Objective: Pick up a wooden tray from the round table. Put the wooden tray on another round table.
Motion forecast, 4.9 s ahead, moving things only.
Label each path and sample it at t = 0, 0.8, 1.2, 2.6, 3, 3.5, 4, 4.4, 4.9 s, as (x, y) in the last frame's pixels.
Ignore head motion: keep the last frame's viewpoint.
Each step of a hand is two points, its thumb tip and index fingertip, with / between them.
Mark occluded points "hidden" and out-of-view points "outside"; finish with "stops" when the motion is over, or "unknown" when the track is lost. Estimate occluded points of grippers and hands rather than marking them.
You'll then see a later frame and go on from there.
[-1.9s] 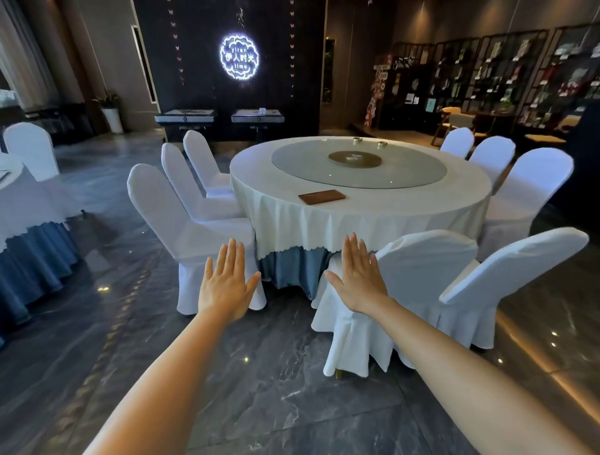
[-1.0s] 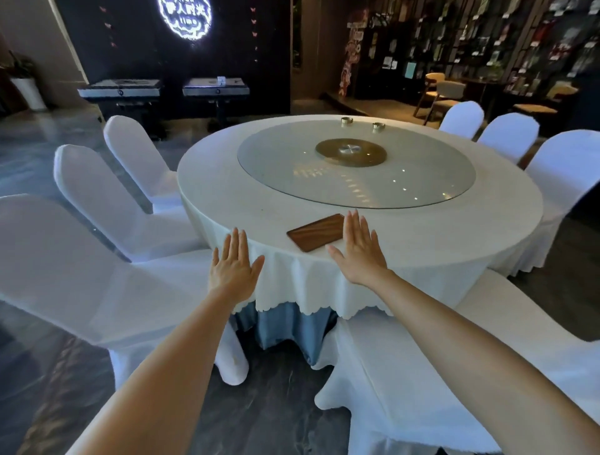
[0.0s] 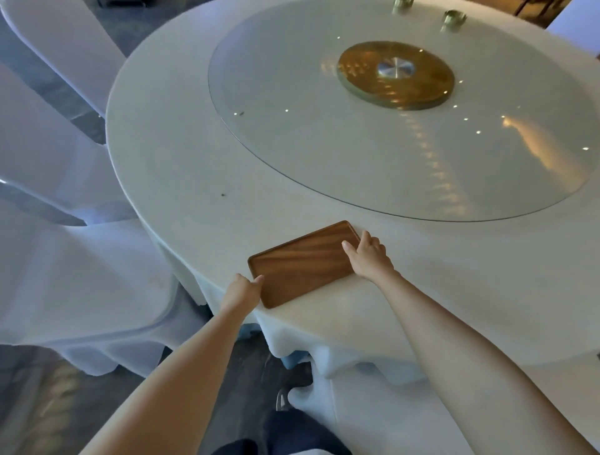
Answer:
light brown wooden tray: (306, 265) (279, 264) (126, 269) outside outside outside outside outside outside
left hand: (260, 275)/(242, 282) (240, 278)/(224, 290) (69, 303)/(38, 329) outside outside outside outside outside outside
right hand: (345, 240)/(364, 236) (325, 236)/(341, 241) (183, 220)/(203, 224) outside outside outside outside outside outside

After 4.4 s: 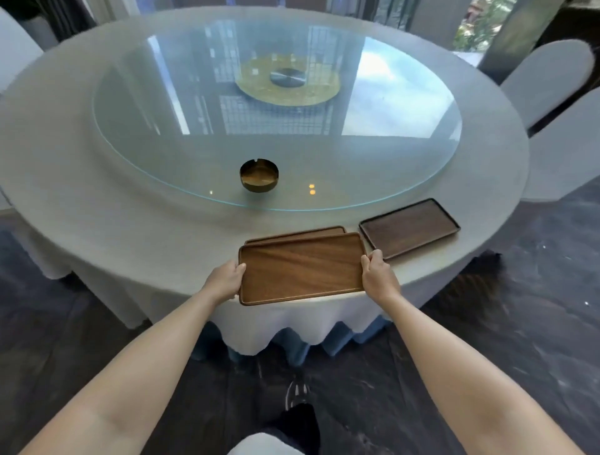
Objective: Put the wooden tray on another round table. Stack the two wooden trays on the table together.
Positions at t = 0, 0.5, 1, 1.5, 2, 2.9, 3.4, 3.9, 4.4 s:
light brown wooden tray: (301, 268) (299, 255) (301, 253) (302, 254) (302, 254) (302, 254) (302, 254) (302, 254) hidden
dark brown wooden tray: (410, 229) (410, 229) (410, 229) (410, 229) (402, 232) (397, 229) (334, 230) (296, 254) (298, 257)
left hand: (240, 261)/(240, 277) (242, 256)/(241, 271) (244, 253)/(240, 266) (252, 232)/(247, 241) (362, 218)/(358, 226) (358, 224)/(362, 237) (283, 228)/(283, 241) (239, 248)/(237, 261) (243, 249)/(238, 260)
right hand: (366, 254)/(367, 265) (352, 237)/(356, 246) (353, 238)/(356, 245) (361, 225)/(366, 233) (437, 207)/(439, 213) (443, 209)/(446, 220) (383, 205)/(390, 217) (347, 228)/(354, 240) (349, 233)/(354, 245)

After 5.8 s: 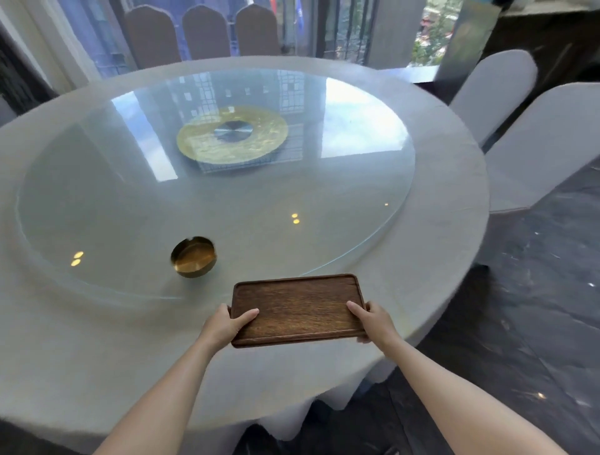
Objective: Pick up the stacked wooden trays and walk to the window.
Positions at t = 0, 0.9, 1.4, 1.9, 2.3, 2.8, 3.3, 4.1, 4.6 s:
dark brown wooden tray: (298, 309) outside outside outside outside outside outside outside outside
left hand: (258, 307)/(242, 316) outside outside outside outside outside outside outside outside
right hand: (348, 301)/(354, 315) outside outside outside outside outside outside outside outside

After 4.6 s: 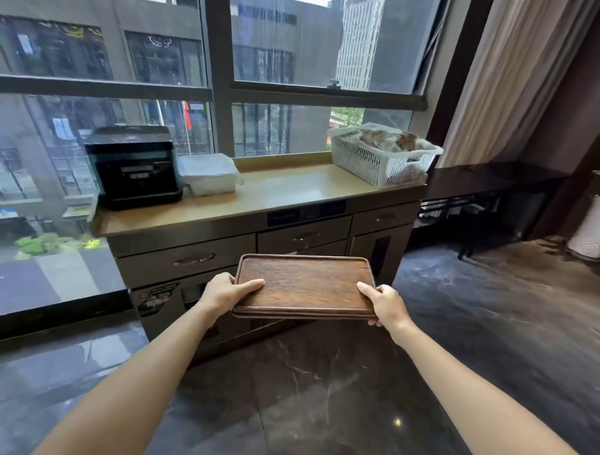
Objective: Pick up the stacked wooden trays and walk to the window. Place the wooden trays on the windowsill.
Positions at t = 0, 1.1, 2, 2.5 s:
dark brown wooden tray: (305, 284) (294, 167) (282, 167) (277, 169)
left hand: (264, 278)/(243, 291) (278, 165)/(273, 171) (268, 168)/(262, 177) (264, 168)/(255, 176)
right hand: (360, 281)/(365, 295) (314, 166)/(319, 171) (298, 163)/(304, 166) (294, 164)/(297, 171)

